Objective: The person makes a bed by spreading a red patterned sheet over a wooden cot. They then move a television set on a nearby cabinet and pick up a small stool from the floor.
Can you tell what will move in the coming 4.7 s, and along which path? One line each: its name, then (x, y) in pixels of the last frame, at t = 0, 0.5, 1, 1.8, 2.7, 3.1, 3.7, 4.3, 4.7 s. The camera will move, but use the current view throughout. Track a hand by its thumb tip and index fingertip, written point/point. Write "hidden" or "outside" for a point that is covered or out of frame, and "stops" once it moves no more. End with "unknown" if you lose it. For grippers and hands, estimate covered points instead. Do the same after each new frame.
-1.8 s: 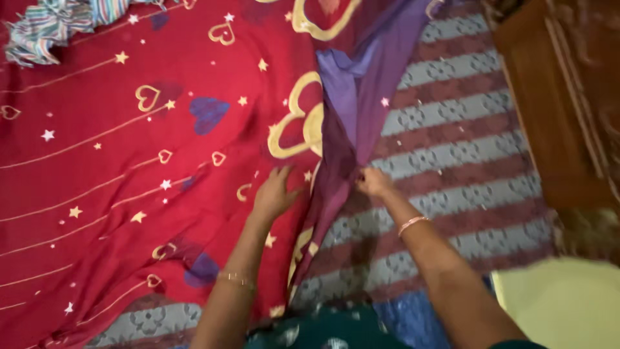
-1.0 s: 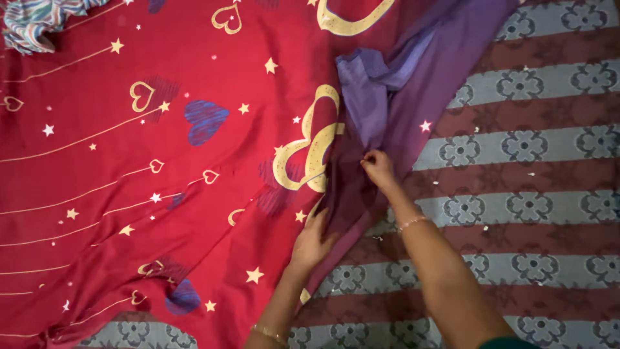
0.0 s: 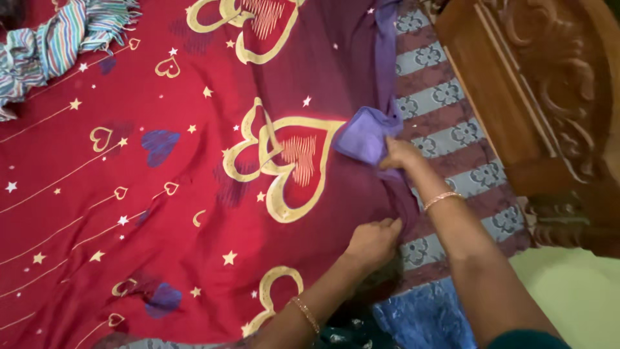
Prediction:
red and purple heart-patterned bedsheet: (203, 170) (272, 153) (306, 178) (285, 191) (234, 222) (234, 222) (221, 203) (235, 228) (209, 266)
left hand: (392, 239)/(398, 224) (464, 236)/(472, 225) (486, 258)/(489, 247) (432, 255)/(428, 247) outside outside outside (178, 328)/(180, 335) outside
right hand: (376, 156)/(381, 132) outside/(612, 125) (598, 222)/(579, 194) (550, 245)/(547, 242) (314, 292)/(301, 282) outside (255, 304)/(249, 296) (261, 304)/(248, 282) (258, 346)/(261, 341)

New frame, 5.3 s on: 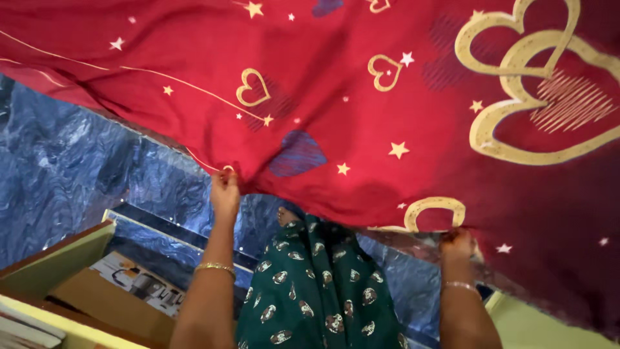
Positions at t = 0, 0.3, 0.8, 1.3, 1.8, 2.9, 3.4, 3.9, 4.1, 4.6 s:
red and purple heart-patterned bedsheet: (339, 107) (360, 98) (348, 7) (348, 7) outside outside outside outside (221, 19) outside
left hand: (234, 170)/(227, 170) (242, 156)/(235, 154) (161, 178)/(152, 175) outside outside outside outside outside outside outside
right hand: (448, 226)/(457, 231) (454, 237)/(470, 242) (390, 144)/(420, 135) (203, 111)/(210, 92) (170, 9)/(180, 6) outside outside outside (184, 33)/(210, 26) (229, 131)/(246, 135)

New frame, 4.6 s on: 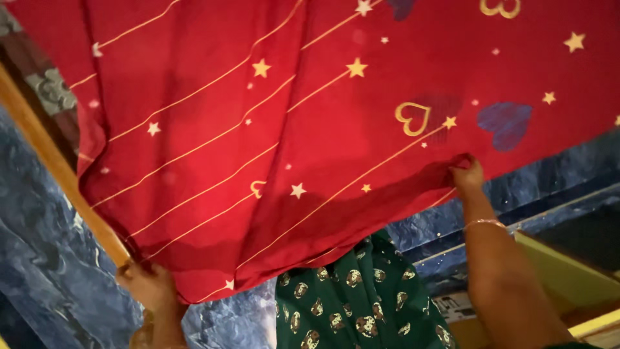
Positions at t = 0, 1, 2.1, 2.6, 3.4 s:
red and purple heart-patterned bedsheet: (320, 116) outside outside outside hidden
left hand: (154, 262)/(135, 259) (547, 195)/(553, 170) outside outside outside
right hand: (448, 160)/(460, 151) (603, 196)/(607, 180) outside outside outside

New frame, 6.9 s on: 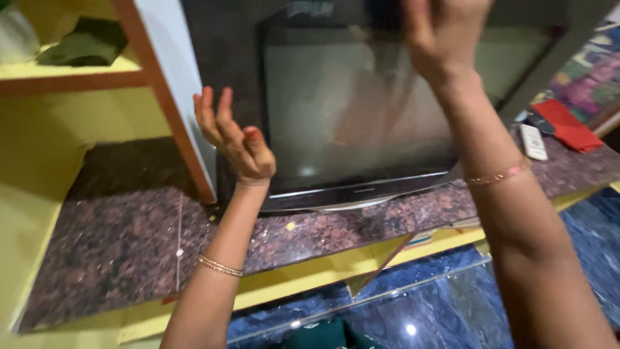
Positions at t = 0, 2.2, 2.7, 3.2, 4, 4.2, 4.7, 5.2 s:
black CRT television: (358, 107) hidden (469, 97) stops
black set-top box: hidden (484, 113) (484, 113) (484, 113) (453, 120) (464, 117) (478, 119) (473, 121)
thick blue-covered book: hidden (470, 129) (470, 129) (470, 129) (456, 138) (471, 133) (494, 129) (498, 126)

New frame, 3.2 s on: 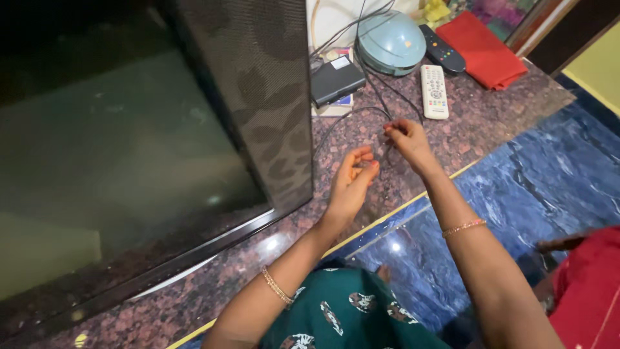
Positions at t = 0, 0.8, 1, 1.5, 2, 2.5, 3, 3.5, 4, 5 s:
black set-top box: (335, 80) (326, 85) (333, 83) (348, 85) (345, 86) (339, 82) (342, 79) (342, 83) (342, 83) (346, 78)
thick blue-covered book: (335, 102) (335, 110) (344, 105) (365, 100) (367, 97) (371, 87) (381, 76) (381, 76) (381, 76) (366, 96)
left hand: (374, 166)/(369, 148) (288, 107)/(293, 110) (297, 102)/(304, 106) (331, 108)/(326, 110) (349, 108)/(323, 104) (335, 108)/(312, 100) (333, 102)/(315, 96) (315, 84)/(308, 81) (295, 97)/(291, 97) (323, 105)/(309, 103)
right hand: (388, 130)/(384, 129) (361, 109)/(356, 109) (363, 106)/(356, 102) (368, 73)/(364, 82) (371, 79)/(365, 81) (370, 83)/(367, 68) (358, 100)/(352, 82) (390, 84)/(387, 76) (386, 86)/(381, 75) (382, 88)/(377, 80)

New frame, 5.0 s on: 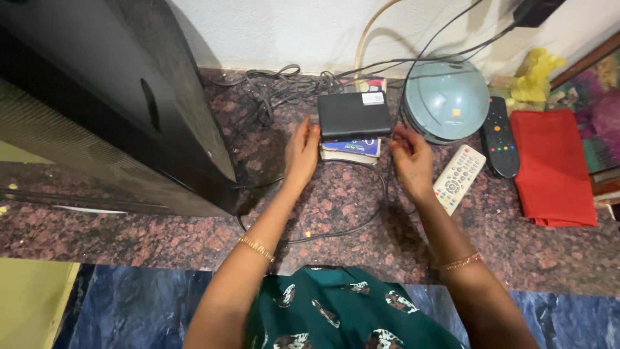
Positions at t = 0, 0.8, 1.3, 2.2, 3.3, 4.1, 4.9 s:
left hand: (316, 129)/(308, 118) (336, 182)/(335, 172) (329, 198)/(330, 186) (456, 320)/(467, 306) outside outside outside
right hand: (395, 145)/(397, 133) (377, 193)/(382, 190) (397, 209)/(402, 206) (464, 318)/(474, 311) outside outside outside

